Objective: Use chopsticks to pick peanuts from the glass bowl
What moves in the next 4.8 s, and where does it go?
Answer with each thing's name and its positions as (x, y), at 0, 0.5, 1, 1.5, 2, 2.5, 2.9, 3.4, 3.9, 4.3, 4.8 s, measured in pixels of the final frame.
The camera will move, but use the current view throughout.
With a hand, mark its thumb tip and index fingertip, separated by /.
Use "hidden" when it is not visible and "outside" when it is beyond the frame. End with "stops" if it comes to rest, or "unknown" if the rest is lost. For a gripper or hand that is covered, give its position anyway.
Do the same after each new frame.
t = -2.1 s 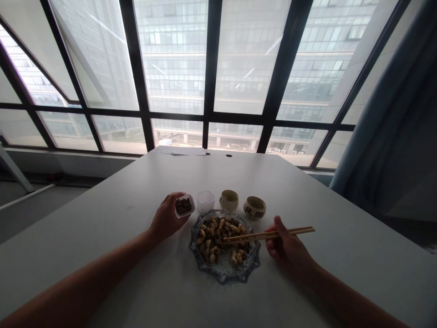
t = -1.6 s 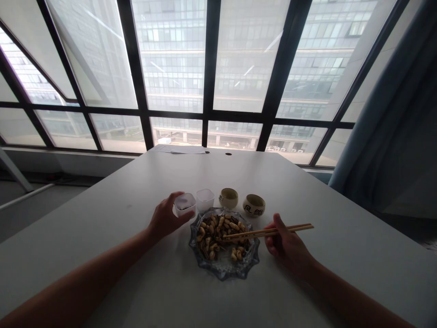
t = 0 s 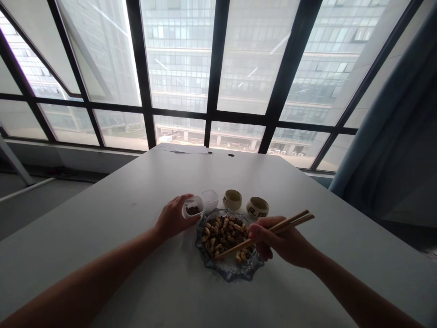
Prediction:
pair of wooden chopsticks: (265, 234) (288, 226) (289, 231) (276, 237) (281, 231) (280, 239) (280, 239) (293, 268) (292, 257) (279, 244) (280, 242)
left hand: (197, 215)/(193, 197) (198, 215)/(193, 197) (198, 215)/(193, 197) (198, 215)/(193, 197) (198, 215)/(192, 197) (198, 214)/(193, 197) (198, 214)/(193, 197) (198, 215)/(193, 197) (196, 213)/(192, 195) (193, 208)/(186, 192) (211, 205)/(208, 182)
right hand: (251, 225)/(256, 242) (265, 221)/(269, 237) (267, 221)/(267, 241) (253, 226)/(256, 247) (279, 216)/(276, 231) (278, 221)/(276, 237) (279, 224)/(274, 238) (286, 256)/(271, 261) (286, 242)/(272, 250) (280, 227)/(270, 241) (283, 225)/(272, 239)

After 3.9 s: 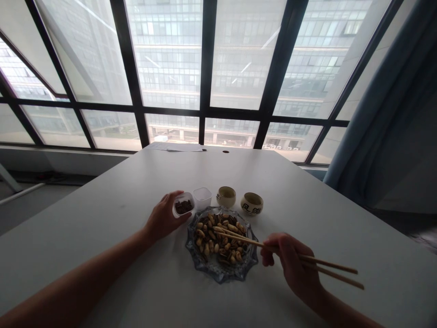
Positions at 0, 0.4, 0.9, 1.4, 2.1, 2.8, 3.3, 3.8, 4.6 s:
pair of wooden chopsticks: (285, 253) (272, 240) (274, 237) (275, 236) (276, 237) (275, 238) (292, 219) (296, 229) (275, 239)
small translucent plastic cup: (202, 198) (202, 198) (202, 198) (207, 189) hidden hidden hidden hidden (201, 198)
left hand: (188, 212)/(183, 194) (184, 207)/(177, 191) (202, 203)/(199, 179) (205, 199)/(215, 177) (224, 208)/(228, 190) (223, 203)/(235, 188) (223, 204)/(233, 188) (227, 207)/(229, 190) (182, 199)/(177, 190)
right hand: (278, 238)/(265, 247) (273, 222)/(264, 237) (275, 220)/(266, 235) (276, 219)/(267, 235) (278, 219)/(267, 234) (280, 219)/(268, 236) (296, 205)/(277, 212) (298, 202)/(282, 227) (264, 219)/(263, 240)

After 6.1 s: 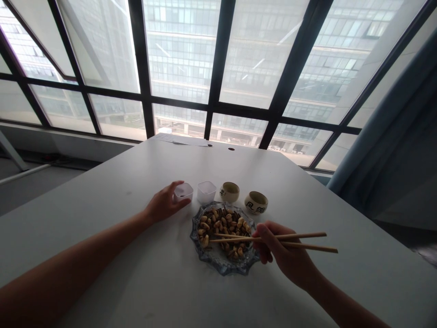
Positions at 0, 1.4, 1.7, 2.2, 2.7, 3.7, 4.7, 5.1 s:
pair of wooden chopsticks: (272, 240) (285, 244) (279, 236) (285, 230) (276, 232) (274, 235) (273, 235) (278, 224)
right hand: (257, 225)/(255, 242) (267, 226)/(261, 239) (264, 222)/(259, 234) (278, 215)/(269, 227) (275, 215)/(275, 230) (277, 218)/(271, 234) (276, 218)/(270, 234) (279, 208)/(270, 222)

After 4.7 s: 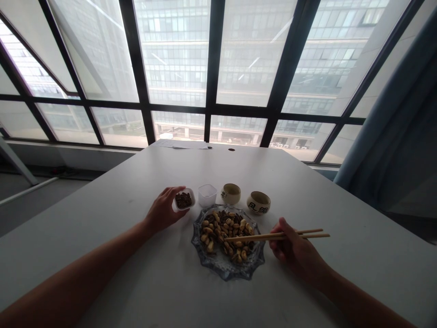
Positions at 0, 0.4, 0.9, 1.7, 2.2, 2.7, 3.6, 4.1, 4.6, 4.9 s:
pair of wooden chopsticks: (276, 236) (280, 225) (228, 204) (292, 213) (276, 226) (280, 235) (289, 239) (293, 215) (284, 209) (285, 211)
right hand: (278, 219)/(273, 236) (278, 208)/(271, 223) (217, 195)/(217, 208) (270, 203)/(270, 220) (252, 219)/(261, 237) (252, 227)/(264, 245) (258, 232)/(272, 250) (274, 200)/(273, 218) (276, 191)/(273, 209) (271, 198)/(275, 217)

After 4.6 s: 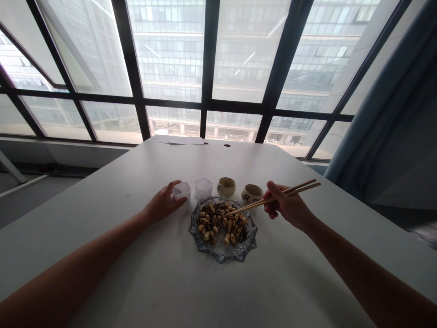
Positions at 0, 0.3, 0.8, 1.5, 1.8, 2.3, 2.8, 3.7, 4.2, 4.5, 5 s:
pair of wooden chopsticks: (274, 198) (275, 199) (273, 214) (290, 209) (272, 219) (270, 221) (266, 223) (271, 221) (279, 190) (279, 190) (293, 221)
right hand: (267, 181)/(265, 198) (263, 187)/(267, 205) (249, 207)/(257, 224) (268, 195)/(272, 220) (251, 209)/(258, 230) (248, 214)/(257, 234) (244, 215)/(254, 233) (248, 215)/(258, 234) (278, 171)/(276, 189) (278, 170)/(277, 188) (272, 208)/(267, 219)

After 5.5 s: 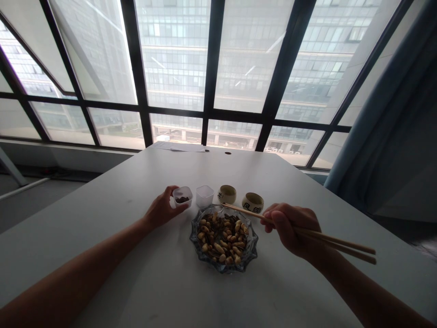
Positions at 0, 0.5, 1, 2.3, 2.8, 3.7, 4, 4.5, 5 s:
pair of wooden chopsticks: (292, 228) (292, 225) (301, 216) (271, 218) (266, 220) (274, 211) (265, 233) (272, 217) (279, 212)
left hand: (186, 204)/(178, 189) (190, 205)/(182, 182) (211, 199)/(210, 179) (212, 198)/(209, 183) (187, 196)/(182, 188) (190, 202)/(184, 189) stops
right hand: (271, 214)/(267, 227) (270, 211)/(268, 226) (279, 201)/(274, 216) (258, 195)/(263, 221) (257, 197)/(257, 222) (255, 203)/(259, 221) (242, 229)/(254, 246) (249, 216)/(257, 231) (255, 208)/(261, 223)

